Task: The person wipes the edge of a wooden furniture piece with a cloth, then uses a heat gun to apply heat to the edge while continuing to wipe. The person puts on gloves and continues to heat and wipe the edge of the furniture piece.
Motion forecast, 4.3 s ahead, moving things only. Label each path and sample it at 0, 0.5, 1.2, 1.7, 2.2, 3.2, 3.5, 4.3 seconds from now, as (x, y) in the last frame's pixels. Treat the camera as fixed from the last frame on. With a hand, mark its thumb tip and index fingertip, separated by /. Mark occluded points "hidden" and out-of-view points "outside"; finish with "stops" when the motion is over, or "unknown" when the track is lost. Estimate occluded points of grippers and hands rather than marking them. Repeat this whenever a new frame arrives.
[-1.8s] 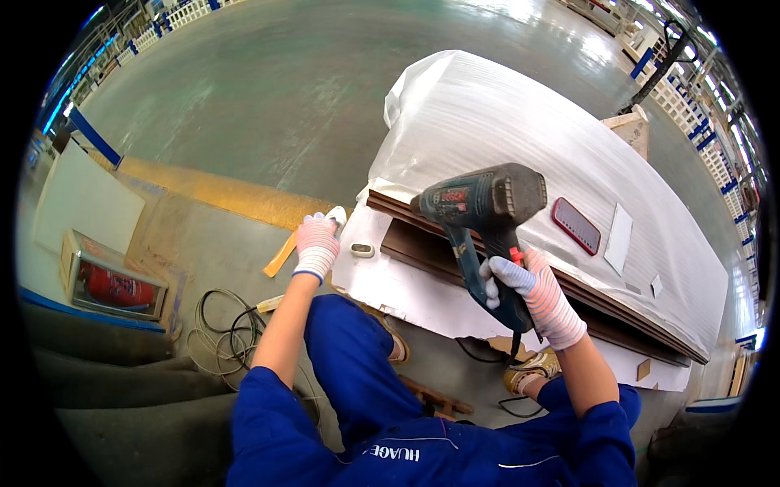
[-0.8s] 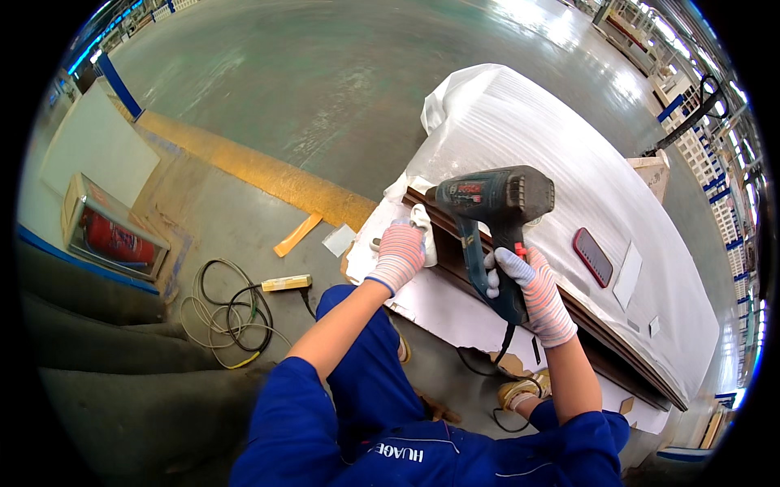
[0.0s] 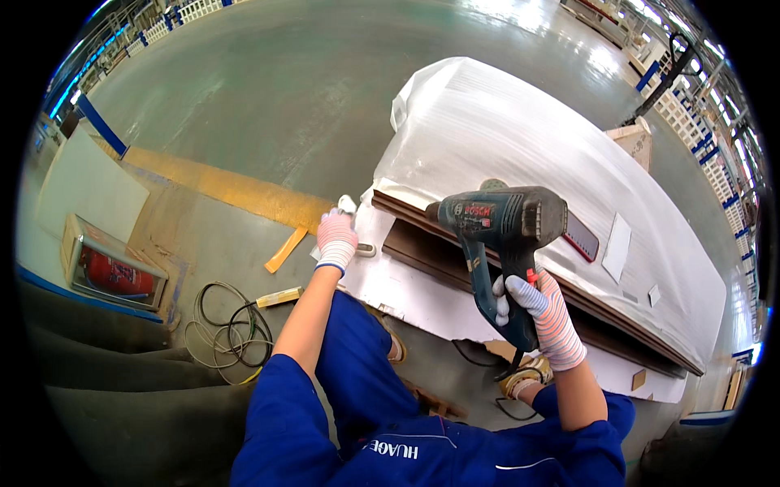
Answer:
teal Bosch heat gun: (503, 231) (532, 266) (545, 275) (554, 284) (579, 289) (615, 320) (629, 326) (644, 347)
white wiping cloth: (346, 206) (378, 218) (421, 231) (425, 231) (445, 241) (501, 268) (531, 283) (568, 307)
left hand: (348, 226)/(345, 222) (362, 226)/(364, 223) (400, 231)/(401, 230) (406, 235)/(405, 231) (422, 242)/(425, 241) (485, 270)/(482, 266) (516, 286)/(513, 285) (558, 310)/(553, 308)
right hand: (509, 280)/(504, 281) (545, 310)/(540, 311) (553, 322)/(547, 311) (558, 330)/(554, 320) (586, 331)/(579, 318) (614, 361)/(611, 341) (627, 363)/(625, 347) (641, 381)/(637, 370)

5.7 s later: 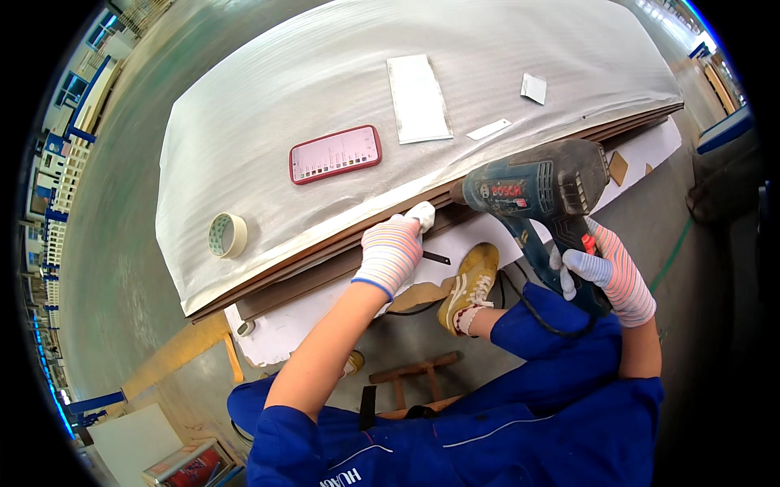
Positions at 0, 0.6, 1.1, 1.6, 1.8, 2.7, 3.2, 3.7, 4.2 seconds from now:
teal Bosch heat gun: (541, 195) (553, 192) (574, 185) (609, 176) (617, 180) (644, 175) (648, 172) (680, 199) (345, 382)
white wiping cloth: (420, 217) (388, 231) (449, 204) (503, 178) (473, 191) (536, 167) (512, 178) (296, 283) (245, 398)
left hand: (410, 236)/(408, 233) (376, 253)/(375, 248) (439, 223)/(436, 222) (494, 196)/(492, 197) (466, 211)/(460, 209) (528, 185)/(527, 179) (504, 200)/(501, 197) (308, 309)/(305, 299) (245, 407)/(231, 385)
right hand: (568, 257)/(556, 240) (580, 252)/(570, 240) (599, 241)/(590, 231) (618, 225)/(611, 219) (621, 225)/(614, 220) (642, 213)/(636, 209) (646, 217)/(639, 215) (659, 296)/(654, 231) (376, 425)/(372, 408)

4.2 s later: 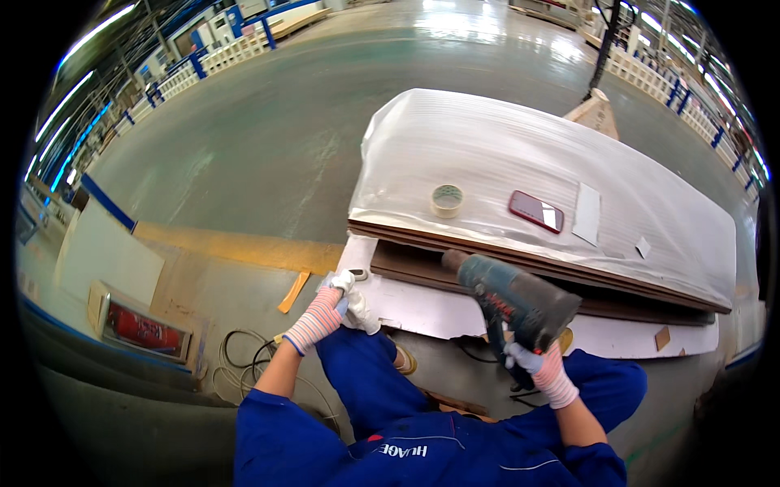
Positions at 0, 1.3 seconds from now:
teal Bosch heat gun: (517, 304) (437, 289)
white wiping cloth: (353, 302) (355, 226)
left hand: (348, 307)/(350, 284) (350, 231)/(350, 227)
right hand: (510, 348)/(512, 336) (430, 326)/(442, 294)

